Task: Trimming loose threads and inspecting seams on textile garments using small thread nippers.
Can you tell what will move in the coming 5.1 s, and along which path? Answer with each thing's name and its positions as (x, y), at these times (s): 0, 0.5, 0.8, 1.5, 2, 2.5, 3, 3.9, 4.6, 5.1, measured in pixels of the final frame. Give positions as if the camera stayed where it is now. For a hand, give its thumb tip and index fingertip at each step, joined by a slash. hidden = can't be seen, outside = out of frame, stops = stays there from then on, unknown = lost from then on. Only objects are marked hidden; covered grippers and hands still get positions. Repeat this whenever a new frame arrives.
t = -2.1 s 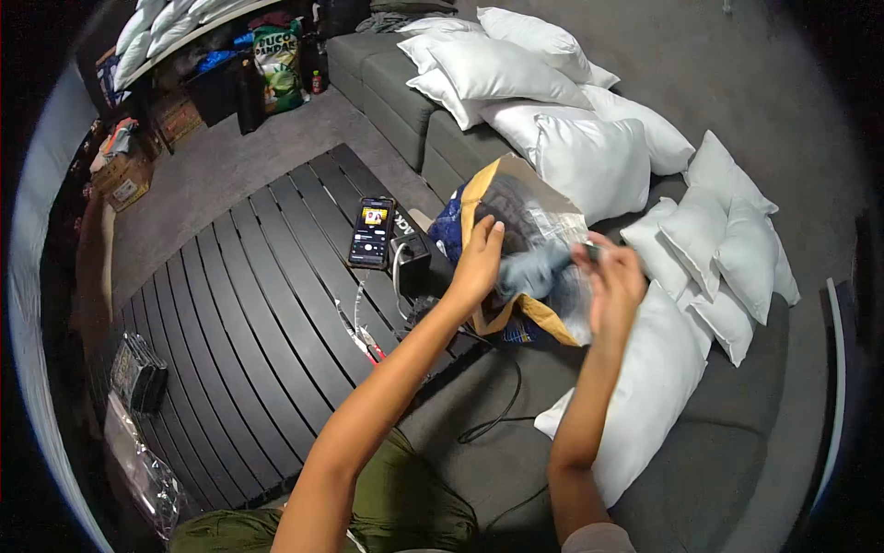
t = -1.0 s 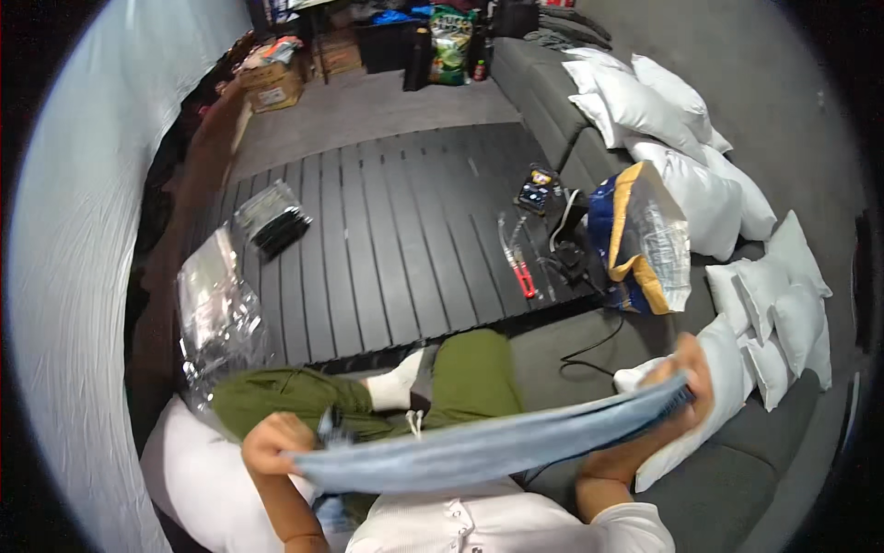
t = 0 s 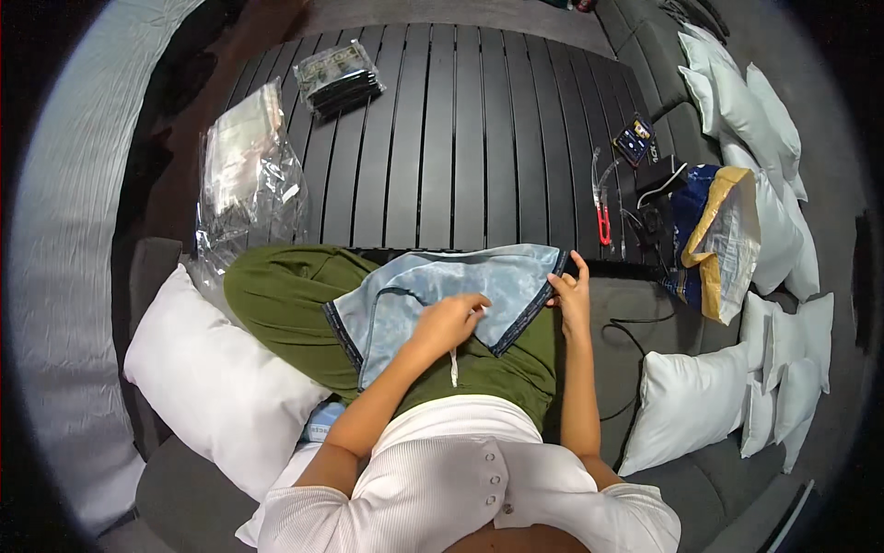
light blue tie-dye garment with dark trim: (442, 283) (442, 280) (454, 277) (464, 269) (490, 282) (494, 285) (500, 289) (471, 299) (495, 323) (448, 259)
left hand: (481, 320)/(485, 305) (482, 318)/(495, 303) (520, 349)/(531, 327) (426, 241)/(427, 229) (428, 266)/(434, 237) (436, 277)/(436, 251) (438, 298)/(431, 279) (469, 289)/(464, 282) (491, 318)/(505, 281) (486, 316)/(494, 282)
right hand: (550, 277)/(571, 254) (557, 272)/(552, 253) (575, 258)/(569, 244) (578, 283)/(590, 273) (612, 262)/(609, 267) (614, 250)/(611, 252) (617, 242)/(611, 233) (495, 305)/(490, 288) (502, 274)/(498, 283) (592, 227)/(612, 219)

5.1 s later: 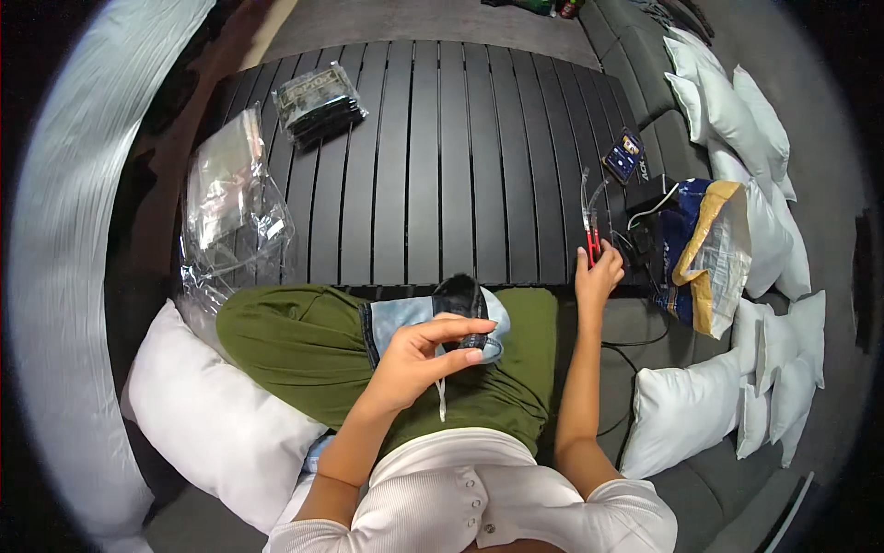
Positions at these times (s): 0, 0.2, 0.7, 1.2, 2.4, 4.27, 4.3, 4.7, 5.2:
light blue tie-dye garment with dark trim: (439, 308) (467, 310) (462, 320) (459, 332) (446, 334) (455, 348) stops
red-handled thread nippers: (593, 241) (593, 240) (604, 242) (614, 244) (508, 357) (528, 331) (526, 336) (528, 346) (543, 342)
left hand: (479, 365)/(486, 329) (473, 353)/(475, 321) (459, 331)/(472, 309) (455, 326)/(460, 295) (462, 342)/(469, 303) (455, 345)/(455, 313) (454, 345)/(452, 312) (454, 348)/(452, 313) (458, 357)/(461, 317)
right hand: (582, 250)/(602, 240) (587, 251)/(605, 246) (607, 255)/(611, 258) (614, 265)/(617, 244) (491, 386)/(518, 359) (495, 369)/(527, 348) (481, 368)/(521, 347) (480, 360)/(516, 351) (497, 347)/(528, 343)

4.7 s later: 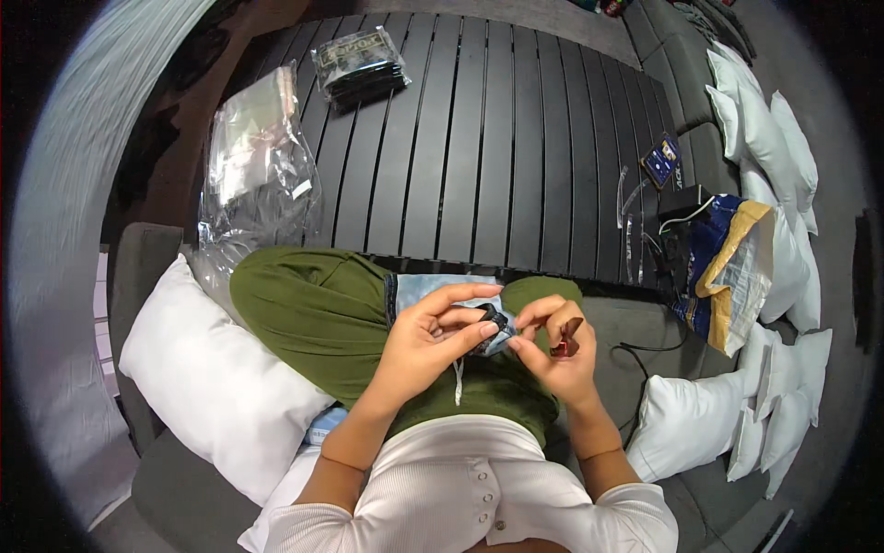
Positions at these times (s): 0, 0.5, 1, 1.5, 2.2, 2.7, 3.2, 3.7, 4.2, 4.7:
light blue tie-dye garment with dark trim: (492, 329) (497, 330) (497, 316) (505, 334) (502, 336) (495, 351) (493, 343) (488, 344) (489, 349) (498, 357)
red-handled thread nippers: (566, 337) (583, 335) (568, 348) (575, 330) (586, 304) (574, 312) (587, 314) (573, 323) (577, 319) (594, 316)
left hand: (491, 331)/(491, 294) (493, 341)/(500, 299) (492, 342)/(499, 292) (496, 347)/(499, 308) (508, 361)/(519, 320) (498, 337)/(509, 318) (490, 311)/(500, 303) (491, 316)/(494, 302) (495, 316)/(502, 309) (507, 327)/(506, 331)
right hand: (511, 346)/(549, 341) (532, 335)/(564, 334) (526, 360)/(559, 341) (535, 352)/(559, 325) (544, 323)/(564, 326) (535, 324)/(555, 328) (533, 318)/(569, 320) (512, 327)/(554, 329) (514, 323)/(560, 322) (525, 326)/(570, 323)

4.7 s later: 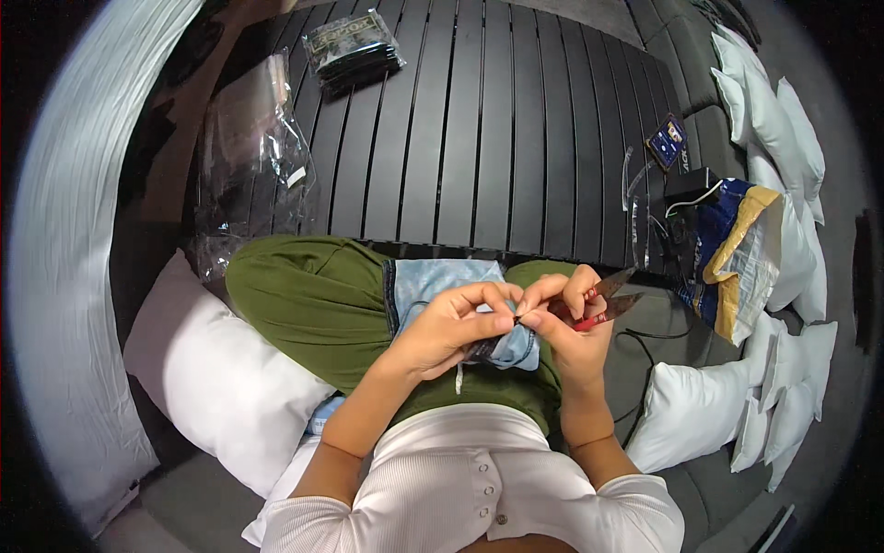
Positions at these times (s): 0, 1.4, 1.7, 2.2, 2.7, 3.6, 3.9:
light blue tie-dye garment with dark trim: (497, 347) (465, 282) stops
red-handled thread nippers: (598, 304) (604, 312) (547, 339) (544, 335) (542, 335) (546, 335) (562, 339)
left hand: (507, 315)/(505, 320) (510, 324)/(515, 322) (503, 315)/(514, 314) (504, 311)/(518, 307) (503, 306)/(518, 304) (507, 312)/(519, 311) (503, 312)/(519, 312)
right hand: (525, 315)/(573, 311) (613, 326)/(599, 320) (524, 360)/(553, 339) (519, 356)/(552, 340) (520, 353)/(555, 340) (523, 346)/(559, 341) (534, 353)/(567, 340)

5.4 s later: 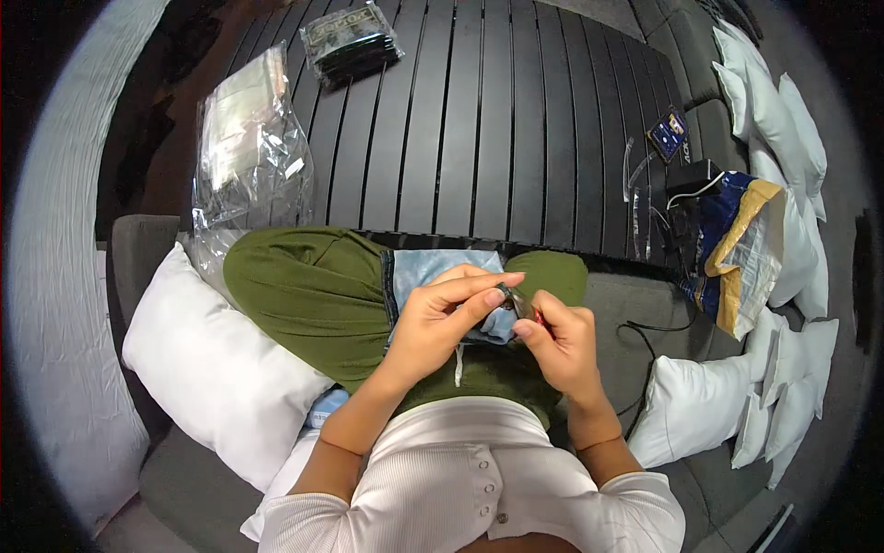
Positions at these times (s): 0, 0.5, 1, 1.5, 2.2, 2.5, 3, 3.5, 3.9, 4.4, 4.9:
light blue tie-dye garment with dark trim: (449, 265) (459, 263) (468, 299) (467, 296) (463, 251) (459, 247) (466, 287) (479, 295) (480, 302) (481, 296) (490, 303)
red-handled thread nippers: (526, 310) (542, 328) (554, 301) (547, 302) (503, 290) (505, 287) (517, 284) (543, 302) (524, 316) (523, 317) (560, 299)
left hand: (495, 297)/(511, 276) (489, 299)/(496, 284) (449, 284)/(456, 264) (441, 272)/(451, 249) (472, 287)/(479, 256) (476, 289)/(483, 253) (472, 287)/(481, 249) (479, 292)/(481, 249) (479, 296)/(482, 254) (486, 305)/(490, 261) (486, 300)/(490, 260)
right hand: (513, 321)/(544, 330) (516, 348)/(561, 330) (535, 316)/(547, 279) (522, 313)/(539, 286) (498, 309)/(509, 289) (500, 305)/(507, 289) (511, 298)/(516, 286) (516, 311)/(532, 293) (494, 328)/(542, 322) (497, 326)/(542, 326) (519, 317)/(559, 318)

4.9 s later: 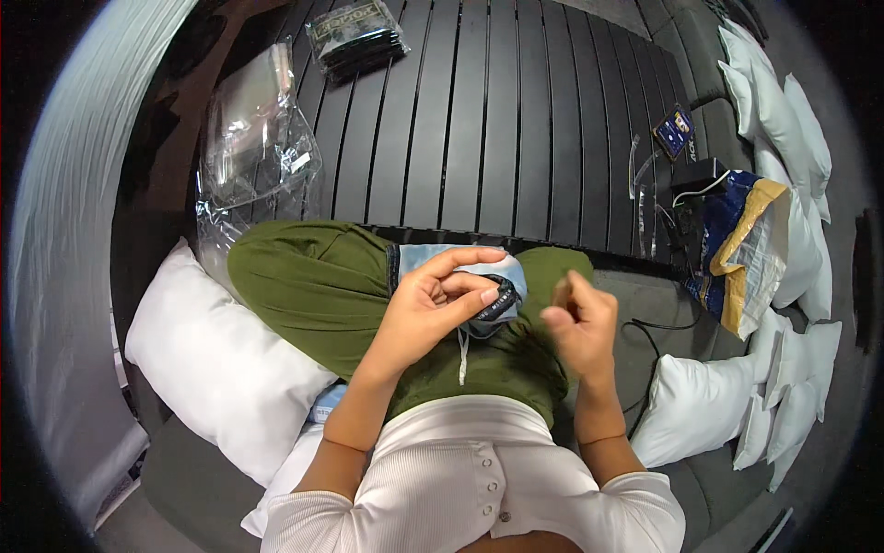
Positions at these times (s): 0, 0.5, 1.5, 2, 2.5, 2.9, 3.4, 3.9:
light blue tie-dye garment with dark trim: (495, 297) (497, 296) (492, 290) (501, 296) (489, 308) (496, 318) (470, 333) (498, 306)
red-handled thread nippers: (565, 294) (563, 295) (559, 297) (583, 288) (604, 280) (619, 273) (523, 294) (615, 246)
left hand: (491, 294)/(496, 254) (498, 295)/(500, 257) (509, 313)/(515, 263) (467, 323)/(464, 320) (487, 339)/(479, 337) (458, 335)/(428, 336) (506, 311)/(477, 328) (476, 308)/(450, 327)
right hand: (524, 312)/(564, 313) (504, 319)/(548, 311) (523, 315)/(532, 281) (596, 273)/(599, 255) (542, 312)/(538, 305) (607, 291)/(604, 299) (503, 340)/(488, 289) (590, 261)/(595, 248)

